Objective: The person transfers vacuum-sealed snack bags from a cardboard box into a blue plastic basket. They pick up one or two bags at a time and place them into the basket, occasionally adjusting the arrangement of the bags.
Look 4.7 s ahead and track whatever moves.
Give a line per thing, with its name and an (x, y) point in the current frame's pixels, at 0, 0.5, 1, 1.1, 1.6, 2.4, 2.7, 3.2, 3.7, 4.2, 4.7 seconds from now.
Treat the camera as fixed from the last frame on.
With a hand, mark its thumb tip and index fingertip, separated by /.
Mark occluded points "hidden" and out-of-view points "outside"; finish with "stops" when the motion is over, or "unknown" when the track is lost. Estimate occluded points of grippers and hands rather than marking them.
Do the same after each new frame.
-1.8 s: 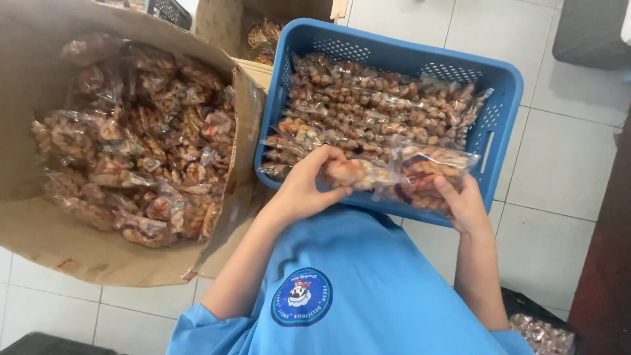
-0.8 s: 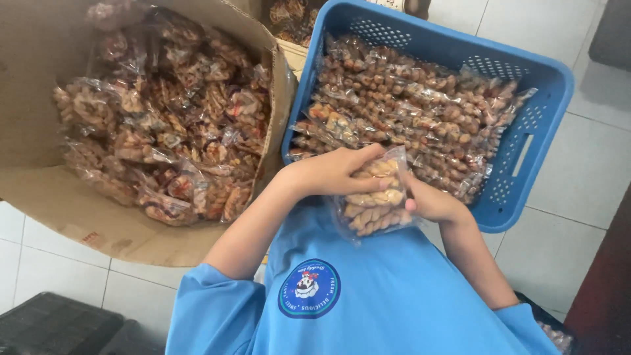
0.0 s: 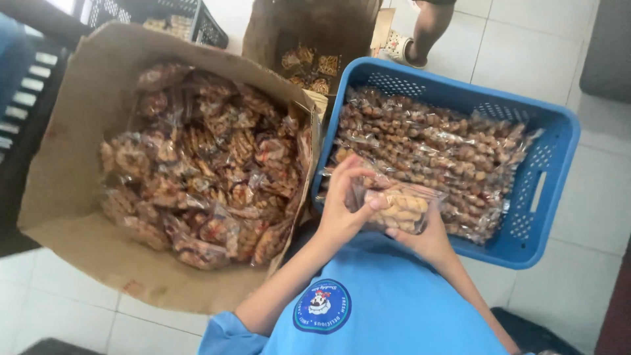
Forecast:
bunch of snack bags: (396, 205) (437, 227) (430, 249) (427, 251) (402, 172) (360, 140) (360, 140) hidden hidden hidden hidden
bag of twisted snacks: hidden hidden hidden hidden hidden hidden (233, 122) (214, 146) (368, 191) (451, 187) (524, 189)
left hand: (384, 200)/(372, 172) (450, 249)/(430, 212) (434, 271)/(419, 251) (430, 275)/(411, 251) (365, 224)/(316, 187) (264, 148)/(237, 140) (264, 143)/(241, 136) (191, 144)/(209, 141) (363, 185)/(338, 170) (452, 206)/(435, 196) (238, 159)/(232, 161)
right hand: (382, 233)/(411, 181) (427, 251)/(444, 196) (453, 221)/(440, 220) (458, 220)/(432, 231) (400, 209)/(416, 158) (349, 162)/(356, 125) (346, 164)/(355, 124) (332, 126)/(330, 114) (376, 186)/(380, 175) (445, 208)/(435, 191) (555, 209)/(503, 175)

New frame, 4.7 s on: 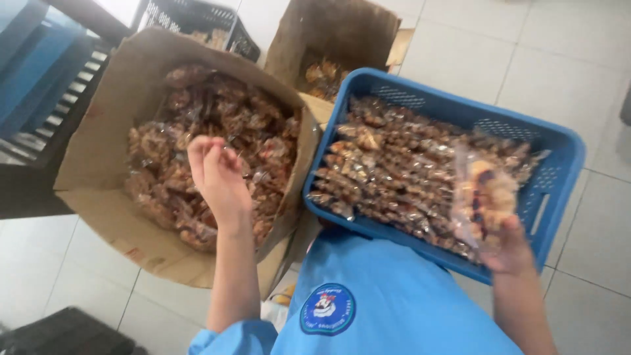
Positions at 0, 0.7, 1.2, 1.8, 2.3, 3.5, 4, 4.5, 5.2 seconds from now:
bag of twisted snacks: (485, 199) (438, 205) (390, 193) (431, 227) (431, 239) (453, 209) (446, 128) (361, 115) (359, 115)
bag of twisted snacks: hidden (269, 159) (256, 171) (423, 248) (431, 250) (450, 219) (443, 139) (364, 125) (361, 124)
left hand: (219, 146)/(212, 146) (273, 149)/(275, 145) (238, 165)/(234, 159) (425, 248)/(414, 220) (417, 252)/(406, 224) (349, 178)/(345, 170) (355, 178)/(355, 162) (238, 262)/(245, 253) (296, 178)/(276, 148)
right hand: (509, 220)/(469, 186) (434, 217)/(442, 194) (390, 198)/(416, 165) (460, 247)/(464, 221) (420, 270)/(450, 212) (430, 213)/(465, 197) (436, 151)/(458, 117) (365, 133)/(372, 103) (333, 134)/(362, 98)

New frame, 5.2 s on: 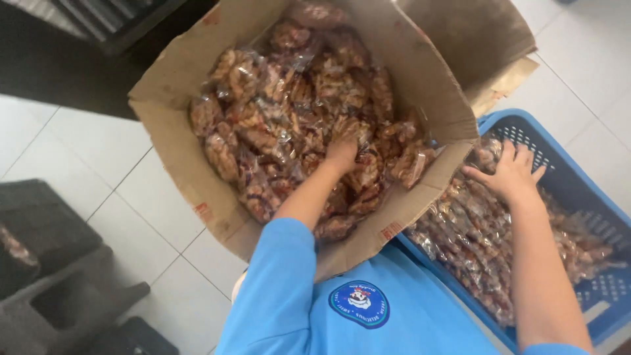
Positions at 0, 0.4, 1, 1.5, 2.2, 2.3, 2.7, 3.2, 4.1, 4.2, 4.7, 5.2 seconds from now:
bag of twisted snacks: (488, 153) (513, 164) (513, 164) (513, 164) (513, 164) (513, 164) hidden hidden hidden hidden hidden hidden
bag of twisted snacks: (481, 162) (484, 163) (489, 166) (493, 168) (493, 168) (493, 168) hidden hidden hidden hidden hidden hidden
bag of twisted snacks: (350, 131) (388, 117) (466, 189) (516, 283) (535, 336) (528, 326) (566, 249) (521, 185) (490, 244) (478, 247) (488, 227) (522, 132)
bag of twisted snacks: hidden hidden (350, 134) (439, 229) (544, 327) (537, 318) (579, 245) (517, 174) (487, 167) (490, 164) (493, 170) (513, 145)
left hand: (364, 171)/(357, 130) (377, 132)/(368, 111) (356, 160)/(352, 150) (430, 233)/(428, 214) (534, 319)/(511, 292) (538, 324)/(517, 288) (620, 196)/(582, 188) (482, 180)/(487, 151) (474, 174)/(484, 159) (474, 171)/(489, 157) (475, 188)/(501, 156) (505, 176)/(499, 163)
right hand: (463, 167)/(508, 141) (444, 153)/(484, 112) (501, 200)/(480, 181) (566, 310)/(520, 226) outside/(573, 291) outside/(550, 287) (579, 250)/(593, 245) (509, 177)/(537, 186) (487, 236)/(512, 245) (473, 240)/(500, 249) (481, 234)/(498, 221) (512, 152)/(537, 127)

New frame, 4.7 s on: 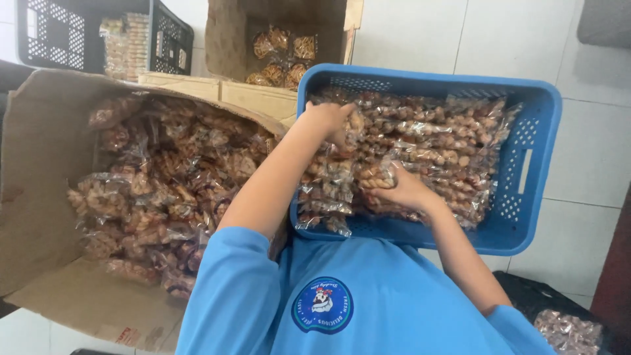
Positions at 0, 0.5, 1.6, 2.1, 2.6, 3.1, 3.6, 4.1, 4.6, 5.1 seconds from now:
blue plastic basket: (426, 158) (426, 158) (421, 156) (458, 186) (444, 168) stops
bag of twisted snacks: (377, 177) (336, 86) (360, 104) stops
bag of twisted snacks: (350, 125) (339, 102) (360, 118) stops
left hand: (345, 152)/(353, 107) (354, 128)/(347, 119) (316, 139)/(298, 121) (331, 175)/(321, 154) (372, 194)/(356, 176) (389, 202)/(371, 173) (326, 183)/(315, 168) (362, 202)/(363, 180) (363, 204)/(363, 181) (371, 221)/(360, 193)
right hand: (365, 193)/(383, 166) (344, 106)/(340, 77) (512, 209)/(515, 199) (560, 214)/(601, 193) (373, 160)/(374, 148) (368, 148)/(371, 162) (372, 173)/(364, 167) (395, 194)/(380, 200) (384, 202)/(360, 222) (413, 178)/(384, 186)

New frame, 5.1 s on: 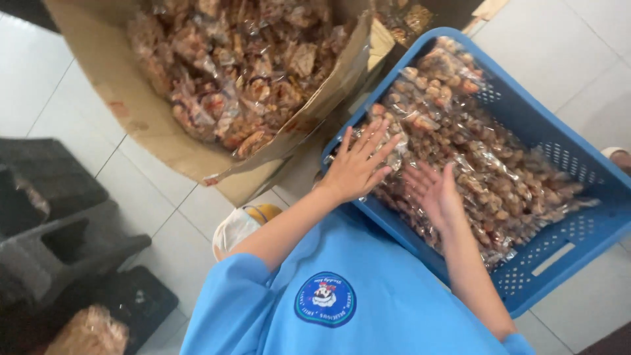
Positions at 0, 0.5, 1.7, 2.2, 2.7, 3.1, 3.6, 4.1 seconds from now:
zip bag of twisted snacks: hidden hidden hidden hidden (316, 63) (297, 34) (384, 124) (424, 189)
left hand: (392, 166)/(402, 134) (466, 99)/(479, 60) outside (286, 38)/(291, 32) (308, 61)/(298, 57) (300, 22)/(287, 25) (360, 109)/(373, 105) (408, 202)/(406, 176)
right hand: (454, 160)/(418, 158) (476, 92)/(443, 82) unknown

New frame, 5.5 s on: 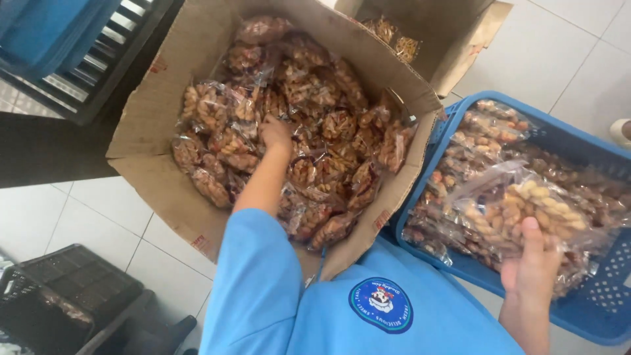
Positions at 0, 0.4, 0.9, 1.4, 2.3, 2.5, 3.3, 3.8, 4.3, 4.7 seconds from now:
zip bag of twisted snacks: (523, 209) (501, 207) (532, 249) (512, 249) (556, 293) (589, 295) (513, 232) (519, 243) (540, 252) (595, 255)
bag of twisted snacks: hidden hidden (284, 128) (291, 127) (509, 290) (517, 306) (474, 243) (493, 256) (486, 249) (596, 297)
left hand: (277, 136)/(277, 122) (272, 146)/(273, 134) (277, 140)/(274, 143) (275, 126)/(281, 130) (528, 317)/(521, 286) (537, 335)/(519, 309) (500, 196)/(486, 191) (514, 263)/(493, 207) (499, 272)/(490, 235) (583, 321)/(595, 255)
right hand: (527, 221)/(527, 214) (522, 213)/(504, 198) (563, 263)/(530, 230) (530, 258)/(517, 237) (593, 317)/(554, 247) (619, 273)/(581, 272) (468, 280)/(517, 234) (511, 279)/(518, 230) (511, 260)/(518, 233) (579, 276)/(568, 251)

